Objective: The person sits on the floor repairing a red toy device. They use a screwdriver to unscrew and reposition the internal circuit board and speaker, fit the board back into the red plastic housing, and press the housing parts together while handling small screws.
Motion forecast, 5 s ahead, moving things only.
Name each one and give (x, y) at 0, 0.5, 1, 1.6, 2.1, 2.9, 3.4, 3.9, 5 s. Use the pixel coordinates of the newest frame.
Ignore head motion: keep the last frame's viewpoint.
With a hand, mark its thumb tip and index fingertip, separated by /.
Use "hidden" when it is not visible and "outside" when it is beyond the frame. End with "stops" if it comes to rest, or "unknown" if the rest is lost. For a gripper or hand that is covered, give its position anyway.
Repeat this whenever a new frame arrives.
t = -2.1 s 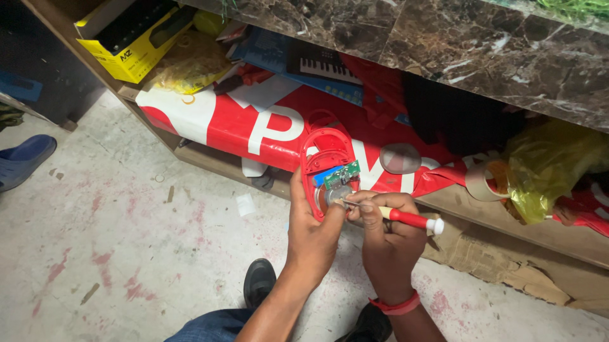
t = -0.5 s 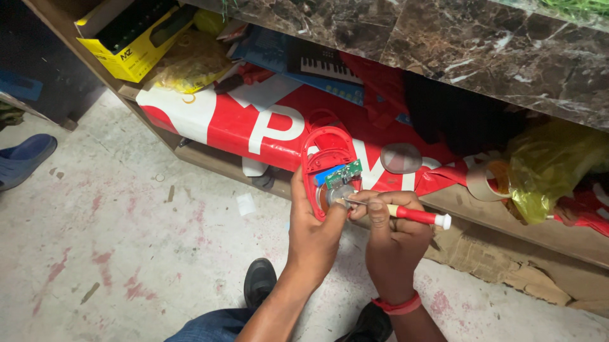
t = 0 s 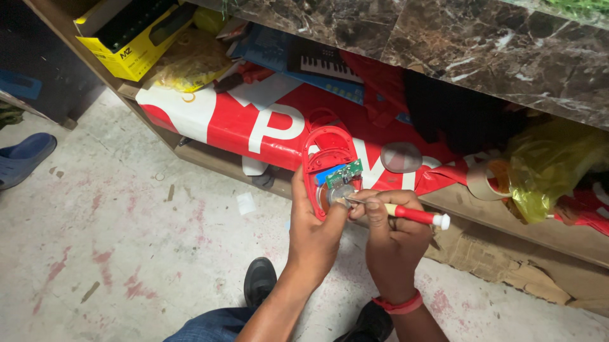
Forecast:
red speaker housing with circuit board: (331, 174) (330, 174) (330, 174) (330, 174) (330, 174) (327, 173) (297, 167) (275, 152) (292, 184)
red screwdriver with white cap: (400, 211) (399, 211) (398, 210) (397, 211) (398, 212) (384, 219) (421, 201) (372, 194) hidden
left hand: (341, 201)/(318, 156) (341, 198)/(318, 157) (340, 199)/(317, 155) (342, 199)/(318, 156) (340, 201)/(318, 157) (336, 202)/(314, 159) (303, 182)/(292, 154) (278, 170)/(269, 138) (290, 197)/(283, 172)
right hand: (372, 200)/(374, 201) (368, 198)/(371, 201) (368, 198)/(370, 200) (366, 199)/(367, 203) (368, 200)/(370, 204) (351, 203)/(355, 205) (403, 184)/(396, 184) (352, 186)/(345, 196) (291, 217)/(298, 198)

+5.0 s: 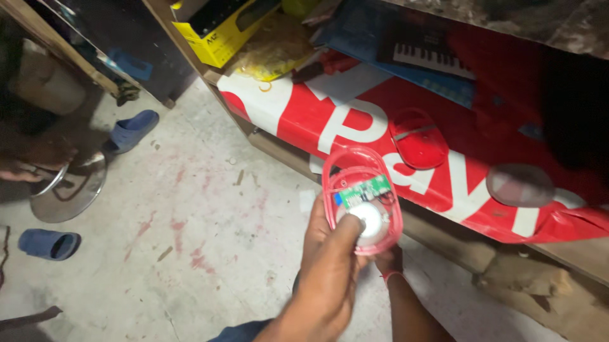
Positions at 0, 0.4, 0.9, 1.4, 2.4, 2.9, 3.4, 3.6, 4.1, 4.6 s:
red speaker housing with circuit board: (362, 199) (345, 235) (341, 254) (337, 255) (406, 170) (416, 176) (414, 175) (412, 180) (418, 189) (408, 185)
red screwdriver with white cap: hidden hidden hidden hidden (501, 162) (587, 196) (552, 207) (566, 203) (596, 196) (549, 197)
red plastic button strip: hidden hidden (364, 219) (361, 222) (468, 136) (513, 149) (482, 177) (486, 175) (503, 166) (464, 184)
left hand: (358, 217)/(353, 182) (339, 246)/(336, 218) (333, 262)/(337, 239) (331, 262)/(334, 239) (408, 196)/(399, 144) (412, 210)/(408, 153) (421, 214)/(391, 148) (417, 220)/(388, 153) (414, 231)/(393, 155) (412, 228)/(386, 158)
right hand: (354, 228)/(364, 207) (365, 224)/(370, 217) (350, 226)/(350, 215) (353, 222)/(356, 220) (476, 147)/(486, 142) (522, 174)/(551, 151) (490, 190)/(512, 170) (493, 189)/(518, 171) (520, 179)/(539, 155) (480, 191)/(491, 168)

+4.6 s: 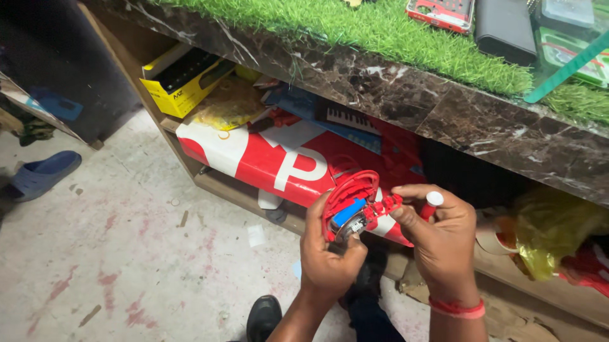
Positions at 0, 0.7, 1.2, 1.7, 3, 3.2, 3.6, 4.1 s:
red speaker housing with circuit board: (350, 209) (343, 204) (344, 204) (333, 199) (355, 210) (355, 209) (357, 211) (359, 213)
red screwdriver with white cap: (428, 209) (435, 205) (431, 207) (377, 222) (410, 214) (411, 216) stops
red plastic button strip: (383, 206) (400, 196) (395, 192) (351, 193) (358, 201) (358, 202) (361, 205) (360, 207)
left hand: (355, 239)/(334, 191) (351, 232)/(325, 190) (354, 231)/(328, 189) (347, 224)/(321, 188) (360, 236)/(342, 192) (359, 237)/(341, 191) (361, 240)/(342, 194) (362, 242)/(344, 195)
right hand: (393, 209)/(397, 194) (411, 206)/(420, 190) (406, 192)/(407, 179) (359, 202)/(361, 192) (385, 207)/(382, 194) (383, 207)/(382, 194) (378, 209)/(389, 194) (375, 211)/(386, 197)

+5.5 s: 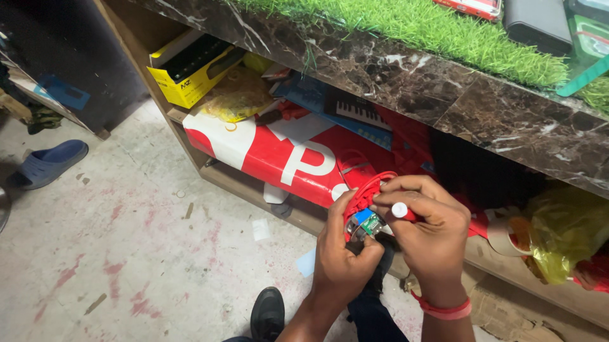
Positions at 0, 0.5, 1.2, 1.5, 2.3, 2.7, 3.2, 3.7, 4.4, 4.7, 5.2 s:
red speaker housing with circuit board: (365, 209) (363, 207) (363, 207) (364, 207) (366, 207) (362, 206) (362, 207) (362, 208) (356, 203) (343, 200) (357, 202)
red screwdriver with white cap: (406, 214) (394, 219) (398, 218) (397, 219) (396, 214) (390, 213) (389, 213) (392, 210) (414, 206) (426, 209) (447, 232)
red plastic button strip: (364, 200) (357, 200) (359, 198) (359, 198) (362, 197) (360, 191) hidden hidden (355, 190) (342, 181) (355, 187)
left hand: (370, 239)/(351, 189) (371, 235)/(348, 188) (373, 236)/(351, 189) (371, 236)/(349, 188) (370, 238)/(350, 186) (369, 235)/(341, 178) (373, 234)/(356, 186) (370, 234)/(353, 187) (360, 227)/(345, 183) (343, 223)/(330, 180) (360, 225)/(346, 181)
right hand: (385, 211)/(379, 195) (374, 209)/(371, 189) (375, 205)/(377, 188) (377, 207)/(376, 188) (381, 210)/(376, 192) (378, 208)/(370, 190) (378, 209)/(369, 189) (379, 206)/(368, 189) (394, 193)/(384, 181) (402, 192)/(395, 185) (422, 201)/(416, 195)

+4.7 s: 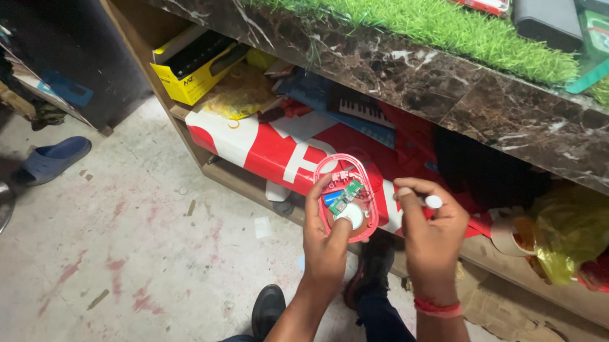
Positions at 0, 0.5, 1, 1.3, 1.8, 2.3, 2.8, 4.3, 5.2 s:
red speaker housing with circuit board: (345, 198) (360, 200) (362, 200) (364, 202) (368, 206) (369, 207) (378, 213) stops
red screwdriver with white cap: (429, 208) (451, 231) (422, 278) (461, 264) (465, 249) (444, 235) (436, 231) (439, 238) (440, 240)
red plastic button strip: (344, 179) (358, 185) (365, 183) (366, 186) (370, 191) (372, 190) (381, 195) stops
left hand: (345, 221)/(333, 178) (362, 224)/(349, 179) (363, 225)/(353, 178) (365, 228)/(355, 180) (367, 234)/(360, 185) (367, 233)/(362, 185) (375, 238)/(371, 190) (372, 243)/(374, 196) (369, 244)/(369, 195)
right hand: (405, 190)/(399, 183) (426, 200)/(420, 193) (468, 262)/(426, 245) (470, 263)/(440, 242) (437, 238)/(449, 218) (405, 225)/(433, 200) (396, 225)/(428, 201) (391, 231)/(421, 216) (395, 227)/(425, 216)

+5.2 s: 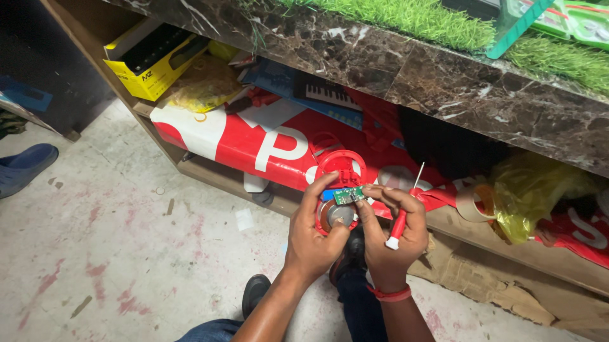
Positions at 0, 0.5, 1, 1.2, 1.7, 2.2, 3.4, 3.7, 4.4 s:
left hand: (337, 222)/(334, 175) (337, 219)/(334, 175) (337, 221)/(334, 176) (337, 223)/(335, 177) (337, 226)/(337, 178) (338, 225)/(340, 178) (341, 226)/(330, 169) (341, 226)/(317, 161) (340, 226)/(318, 164)

